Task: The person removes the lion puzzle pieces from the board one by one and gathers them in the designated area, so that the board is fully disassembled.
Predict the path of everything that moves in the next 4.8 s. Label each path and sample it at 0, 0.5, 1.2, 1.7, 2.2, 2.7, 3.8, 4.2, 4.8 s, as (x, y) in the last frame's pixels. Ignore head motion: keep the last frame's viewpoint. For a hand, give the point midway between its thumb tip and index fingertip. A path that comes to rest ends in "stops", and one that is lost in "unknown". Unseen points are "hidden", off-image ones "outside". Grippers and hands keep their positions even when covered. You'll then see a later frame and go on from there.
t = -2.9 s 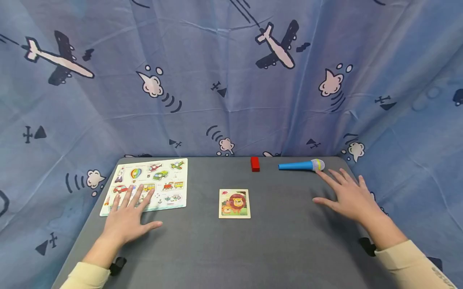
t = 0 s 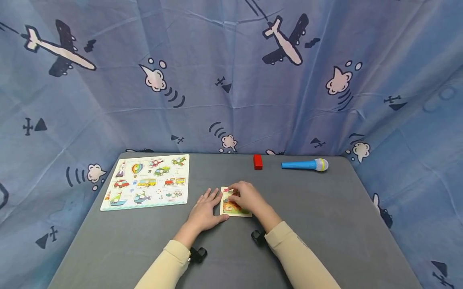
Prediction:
puzzle corner piece with red-pink mark: (226, 192) (226, 192) (228, 190) (229, 189) (245, 183) (257, 183) (266, 188) stops
right hand: (236, 194) (234, 193) (234, 192) (235, 188) (250, 180) (263, 178) (272, 183) (271, 179) (258, 182)

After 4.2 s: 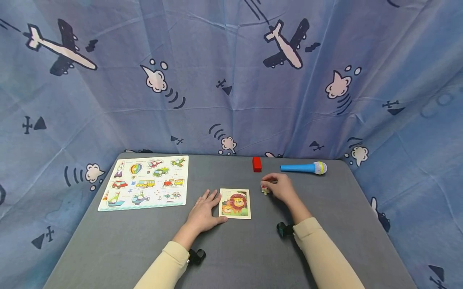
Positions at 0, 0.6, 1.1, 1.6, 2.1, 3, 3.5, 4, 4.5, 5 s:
puzzle edge piece with sky and mane: (235, 195) (235, 195) (235, 195) (235, 195) (235, 194) (236, 193) (247, 189) (265, 188) (277, 189) (277, 189)
right hand: (270, 181) (257, 184) (244, 190) (236, 195) (236, 196) (241, 192) (255, 187) (274, 185) (286, 186) (286, 186)

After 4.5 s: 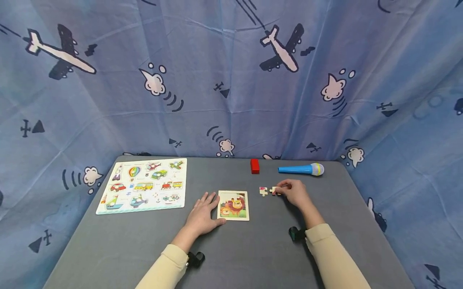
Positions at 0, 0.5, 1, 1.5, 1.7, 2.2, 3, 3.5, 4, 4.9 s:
puzzle corner piece with mane and foliage: (242, 197) (242, 197) (242, 197) (242, 197) (242, 197) (242, 197) (242, 196) (244, 192) (257, 184) (289, 190)
right hand: (284, 187) (284, 187) (276, 183) (263, 187) (257, 190) (245, 197) (244, 199) (248, 191) (262, 183) (296, 185)

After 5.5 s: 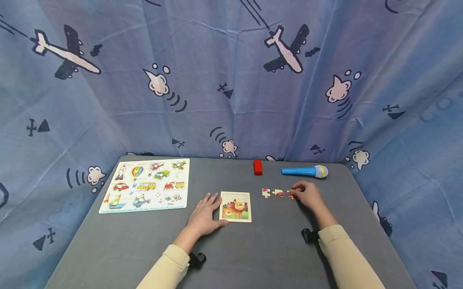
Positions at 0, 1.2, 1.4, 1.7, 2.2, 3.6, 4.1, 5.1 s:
puzzle edge piece with cub's head: (227, 207) (227, 207) (227, 207) (227, 207) (226, 206) (231, 204) (246, 196) (267, 203)
right hand: (299, 190) (265, 190) (256, 193) (243, 198) (234, 202) (236, 201) (255, 193) (277, 202)

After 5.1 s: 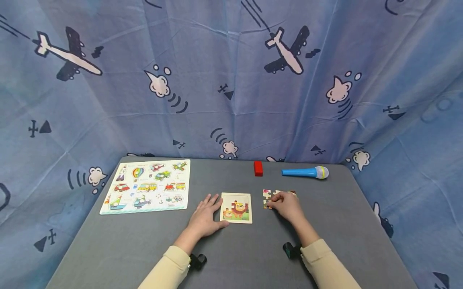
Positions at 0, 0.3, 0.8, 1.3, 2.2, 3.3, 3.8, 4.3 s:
puzzle center piece with lion's face: (237, 207) (237, 207) (237, 207) (237, 207) (236, 206) (243, 206) (271, 206) (282, 207)
right hand: (278, 203) (279, 202) (272, 196) (255, 199) (242, 206) (251, 201) (279, 201) (291, 202)

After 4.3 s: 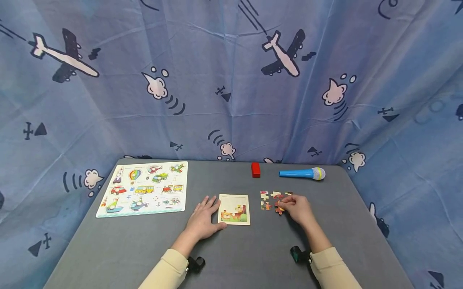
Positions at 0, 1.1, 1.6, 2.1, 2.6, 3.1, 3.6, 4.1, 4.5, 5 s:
puzzle edge piece with lion's cheek: (242, 210) (242, 210) (242, 210) (243, 208) (242, 207) (243, 207) (266, 203) (291, 208) stops
right hand: (288, 203) (275, 198) (253, 204) (249, 208) (249, 208) (251, 207) (272, 202) (301, 205) (300, 203) (286, 198)

